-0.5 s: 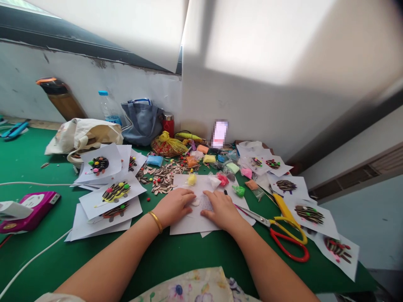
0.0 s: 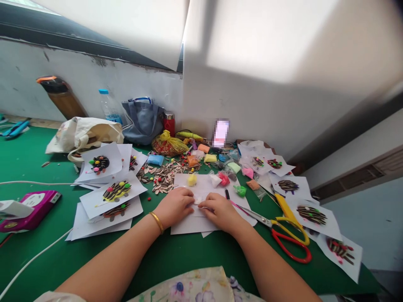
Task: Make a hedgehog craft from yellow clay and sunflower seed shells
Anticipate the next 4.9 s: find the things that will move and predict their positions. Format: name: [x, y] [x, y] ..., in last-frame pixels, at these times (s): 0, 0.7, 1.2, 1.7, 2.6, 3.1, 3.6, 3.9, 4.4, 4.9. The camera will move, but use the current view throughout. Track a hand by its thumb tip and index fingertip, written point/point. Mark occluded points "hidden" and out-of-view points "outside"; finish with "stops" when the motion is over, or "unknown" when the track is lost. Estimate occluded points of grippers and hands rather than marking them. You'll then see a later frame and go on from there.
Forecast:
right hand: [204, 209]/[198, 208] [201, 208]/[194, 207] [205, 210]/[195, 205] [207, 207]/[198, 202] [222, 186]/[218, 180] [233, 167]/[230, 166] [222, 170]/[220, 171] [212, 184]/[217, 179] [220, 186]/[219, 175] [214, 187]/[213, 177]

